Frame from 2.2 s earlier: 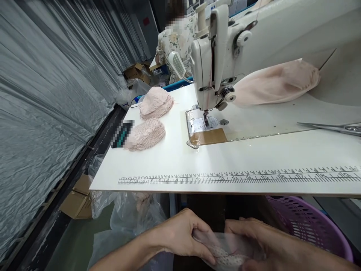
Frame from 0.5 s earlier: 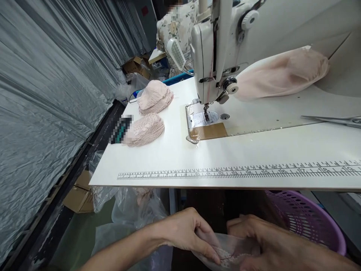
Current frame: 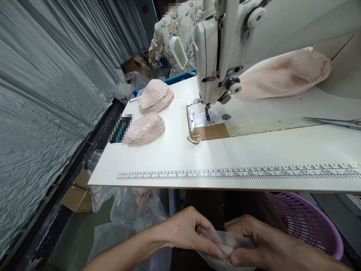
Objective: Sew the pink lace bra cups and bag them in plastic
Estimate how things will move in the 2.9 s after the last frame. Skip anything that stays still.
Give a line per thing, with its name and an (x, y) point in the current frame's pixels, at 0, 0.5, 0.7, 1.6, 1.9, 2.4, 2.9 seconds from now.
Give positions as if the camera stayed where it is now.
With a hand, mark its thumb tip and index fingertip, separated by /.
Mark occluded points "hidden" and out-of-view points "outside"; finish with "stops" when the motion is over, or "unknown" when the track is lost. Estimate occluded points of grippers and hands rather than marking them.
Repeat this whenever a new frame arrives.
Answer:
pink lace bra cup with sheer mesh lining: (227, 251) (233, 251) (232, 250) (238, 254) (237, 254) (231, 252) (240, 258)
left hand: outside/(223, 251) outside/(211, 258) (233, 270)/(197, 246) outside/(231, 253) (233, 270)/(227, 252) (223, 259)/(219, 249) outside/(236, 264)
right hand: (232, 264)/(246, 265) (245, 268)/outside (246, 266)/outside (248, 268)/(252, 267) (257, 270)/(250, 263) (249, 265)/(247, 263) outside

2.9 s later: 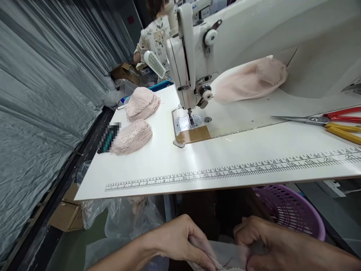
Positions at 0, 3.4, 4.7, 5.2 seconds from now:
pink lace bra cup with sheer mesh lining: (227, 257) (204, 242) (224, 246) (223, 252)
left hand: outside/(224, 264) (193, 234)/(199, 244) (221, 265)/(217, 253) (218, 267)/(220, 261)

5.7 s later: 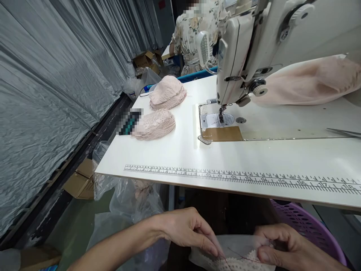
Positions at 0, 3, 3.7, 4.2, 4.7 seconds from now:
pink lace bra cup with sheer mesh lining: (237, 254) (230, 258) (216, 238) (143, 165) (155, 81)
left hand: (230, 256)/(228, 261) outside/(228, 265) outside/(219, 255) (135, 205)/(166, 180) (147, 80)/(140, 77)

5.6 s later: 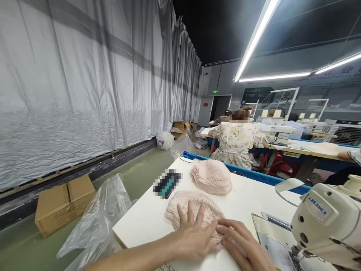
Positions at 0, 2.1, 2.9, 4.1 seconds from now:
stack of pink lace pieces: (195, 218) (194, 229) stops
left hand: (222, 248)/(216, 217) (203, 219)/(198, 225) (212, 238)/(215, 241) (211, 237)/(212, 246)

